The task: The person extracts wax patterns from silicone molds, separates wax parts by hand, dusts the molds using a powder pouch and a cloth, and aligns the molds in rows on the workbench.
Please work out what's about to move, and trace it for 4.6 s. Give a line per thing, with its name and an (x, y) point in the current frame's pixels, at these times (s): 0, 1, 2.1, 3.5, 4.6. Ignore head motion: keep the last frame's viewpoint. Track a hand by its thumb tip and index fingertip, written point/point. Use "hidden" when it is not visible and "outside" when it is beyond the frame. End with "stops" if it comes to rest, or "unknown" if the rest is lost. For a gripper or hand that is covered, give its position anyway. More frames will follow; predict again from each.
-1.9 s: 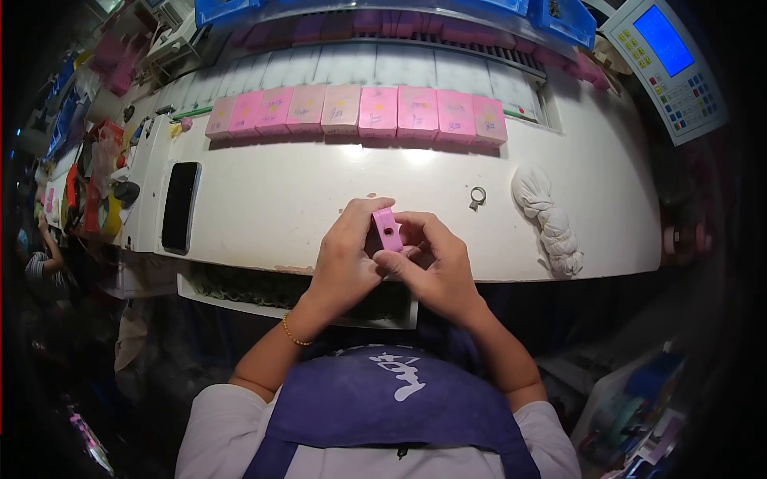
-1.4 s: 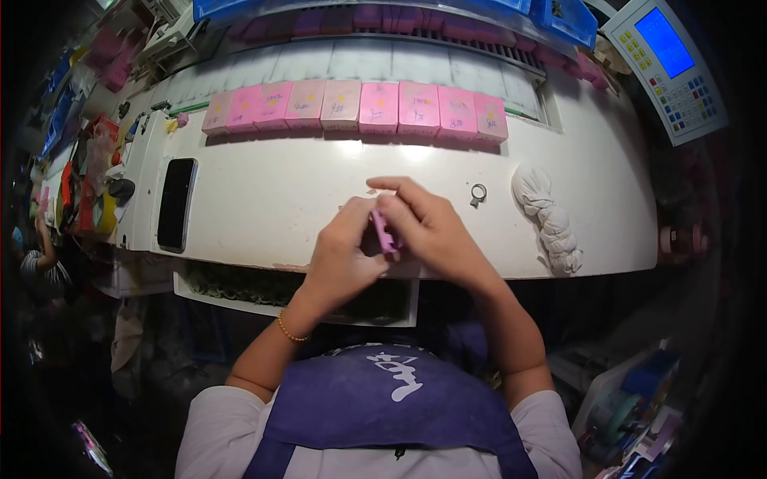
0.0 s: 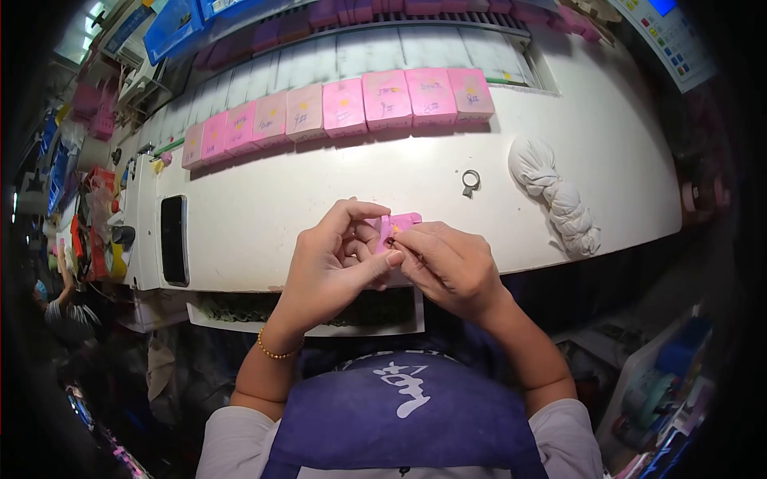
pink silicone mold: (397, 230) (399, 227) (356, 258) (337, 325) (368, 306)
dark green wax ring with sprue: (391, 241) (394, 232) (410, 177) stops
white cloth powder pouch: (554, 195) (554, 195) (554, 195) (372, 251) (564, 168)
left hand: (397, 253)/(386, 217) (383, 250)/(371, 211) (339, 246)/(331, 217) (312, 215)/(348, 207) (406, 300)/(416, 266)
right hand: (402, 251)/(403, 231) (396, 244)/(403, 231) (391, 236)/(394, 200) (404, 295)/(349, 291) (396, 299)/(389, 262)

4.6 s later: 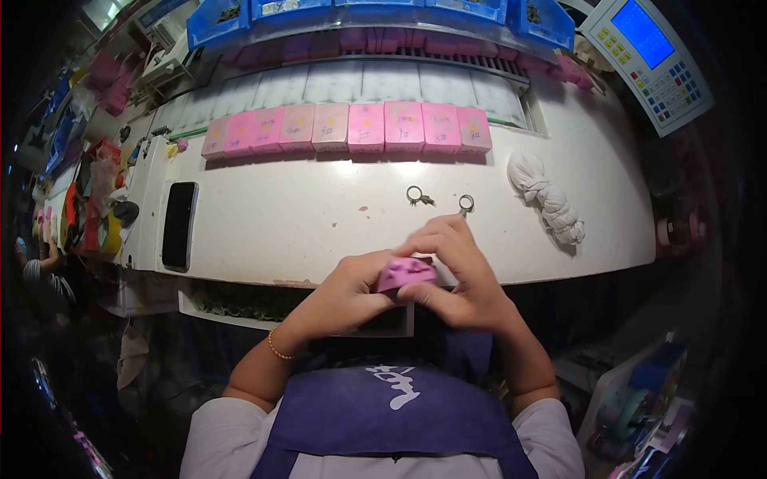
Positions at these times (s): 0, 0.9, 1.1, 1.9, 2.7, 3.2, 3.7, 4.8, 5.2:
pink silicone mold: (405, 274) (392, 282) (396, 273) (237, 155) (207, 95) (207, 95) (207, 95) hidden hidden
dark green wax ring with sprue: (417, 195) (417, 195) (417, 195) (417, 195) (417, 195) (412, 208) (414, 222) (405, 243) (410, 262)
left hand: (409, 296)/(419, 268) (399, 293)/(397, 271) (396, 289)/(399, 263) (266, 163)/(245, 138) (393, 195)/(400, 178) (403, 231)/(412, 229) (398, 241)/(400, 230) (397, 252)/(397, 244) (402, 289)/(406, 294)
right hand: (404, 291)/(403, 257) (386, 297)/(389, 263) (398, 292)/(403, 259) (411, 253)/(410, 246) (436, 208)/(440, 194) (413, 224)/(413, 221) (408, 244)/(403, 236) (416, 249)/(417, 240) (419, 297)/(423, 288)

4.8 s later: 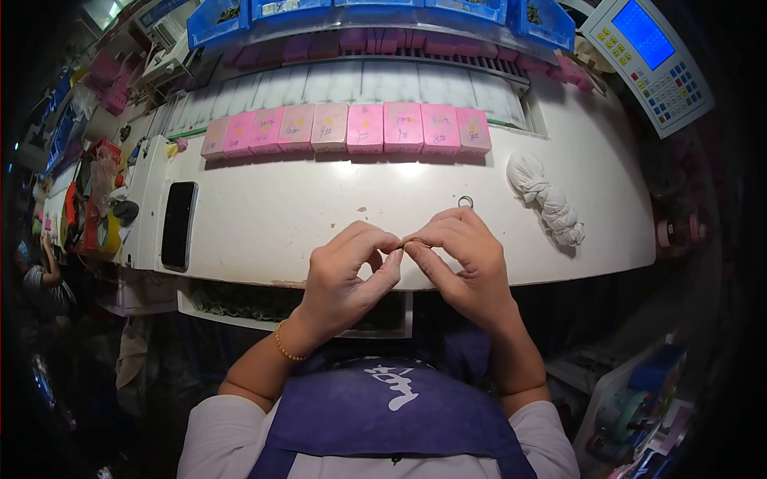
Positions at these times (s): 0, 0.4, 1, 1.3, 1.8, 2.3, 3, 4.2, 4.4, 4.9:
dark green wax ring: (465, 202) (465, 202) (465, 202) (465, 202) (450, 210) (431, 220) hidden hidden hidden hidden
dark green wax ring with sprue: (403, 244) (410, 264) (419, 288) (423, 280) (406, 224) (357, 194) hidden hidden hidden hidden
pink silicone mold with yellow mark: (473, 131) (473, 131) (473, 131) (473, 131) (473, 131) (473, 131) (473, 131) (476, 132) (482, 134) (453, 120)
left hand: (395, 253)/(395, 245) (400, 290)/(405, 295) (398, 301)/(407, 282) (408, 289)/(414, 277) (394, 235)/(398, 237) (341, 208)/(346, 205) outside (235, 128)/(210, 123) (231, 132)/(209, 127) (217, 138)/(199, 132)
right hand: (414, 250)/(415, 241) (417, 298)/(421, 289) (418, 295)/(412, 293) (429, 286)/(421, 284) (451, 219)/(452, 209) (426, 203)/(411, 199) outside (475, 162)/(485, 95) (474, 163)/(491, 103) (436, 156)/(475, 88)

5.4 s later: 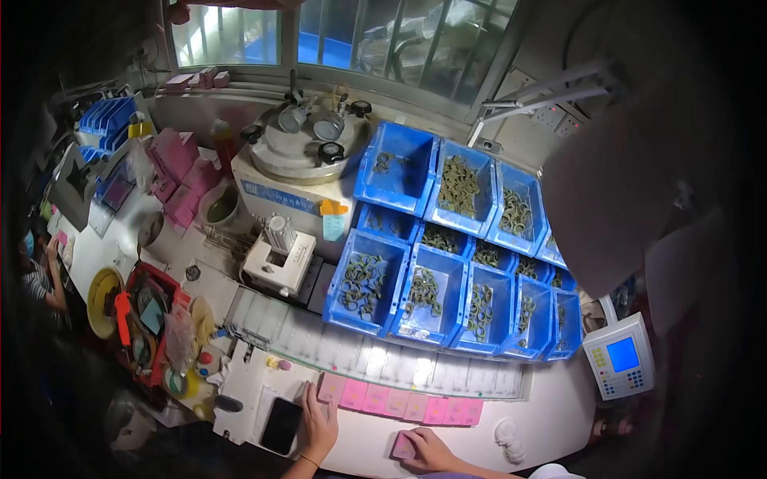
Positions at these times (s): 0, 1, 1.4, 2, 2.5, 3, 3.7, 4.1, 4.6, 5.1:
left hand: (332, 404)/(311, 385) (381, 157)/(385, 157) (372, 169)/(380, 175) (373, 171)/(381, 177) (389, 178)/(405, 185) (379, 154)/(381, 154) (388, 157)/(390, 147) (389, 196)/(401, 181) (389, 151)/(389, 156) (394, 158)/(402, 165)

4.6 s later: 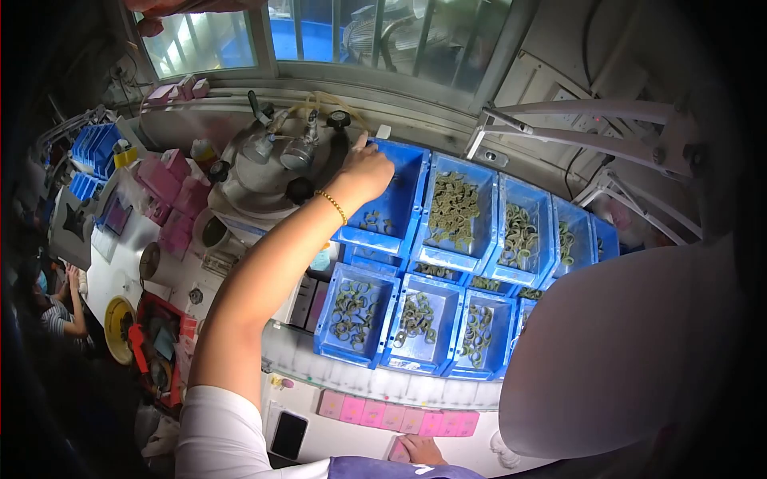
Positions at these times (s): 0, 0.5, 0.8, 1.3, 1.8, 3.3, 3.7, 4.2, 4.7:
left hand: (373, 172)/(375, 175) (378, 183)/(389, 187) (268, 445)/(275, 427) outside (321, 433)/(319, 431) (317, 449)/(315, 444) outside (326, 330)/(326, 316) (331, 292)/(332, 282)
right hand: (400, 455)/(401, 436) (400, 456)/(402, 437) (394, 462)/(401, 435) (399, 463)/(401, 436) (401, 465)/(404, 441) (400, 462)/(407, 445) (401, 466)/(414, 452) (415, 457)/(422, 452) (422, 452)/(424, 449)

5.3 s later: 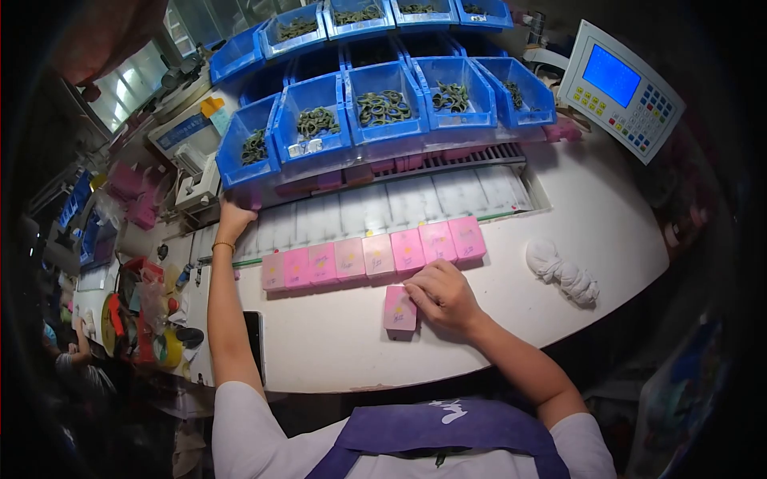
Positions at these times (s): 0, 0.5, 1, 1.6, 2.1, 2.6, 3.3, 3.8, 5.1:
white cloth powder pouch: (561, 273) (561, 273) (561, 273) (561, 273) (561, 273) (561, 273) (554, 247) (563, 239) (563, 239)
plain pink silicone mold: hidden (304, 208) (348, 210) (401, 177) (399, 168) stops
plain pink silicone mold: hidden hidden hidden (439, 183) (436, 163) stops
left hand: (254, 206)/(249, 190) (296, 230)/(301, 188) (339, 233)/(346, 195) (401, 195)/(403, 167) (365, 192)/(361, 186) (348, 185)/(344, 179) (316, 183)/(302, 174) (314, 191)/(301, 181) (406, 404)/(404, 395)
right hand: (411, 289)/(413, 287) (412, 286)/(415, 284) (413, 289)/(415, 287) (428, 193)/(436, 168) (431, 174)/(430, 154) (453, 183)/(452, 164) (562, 241)/(562, 230) (598, 191)/(598, 182) (463, 395)/(457, 389)

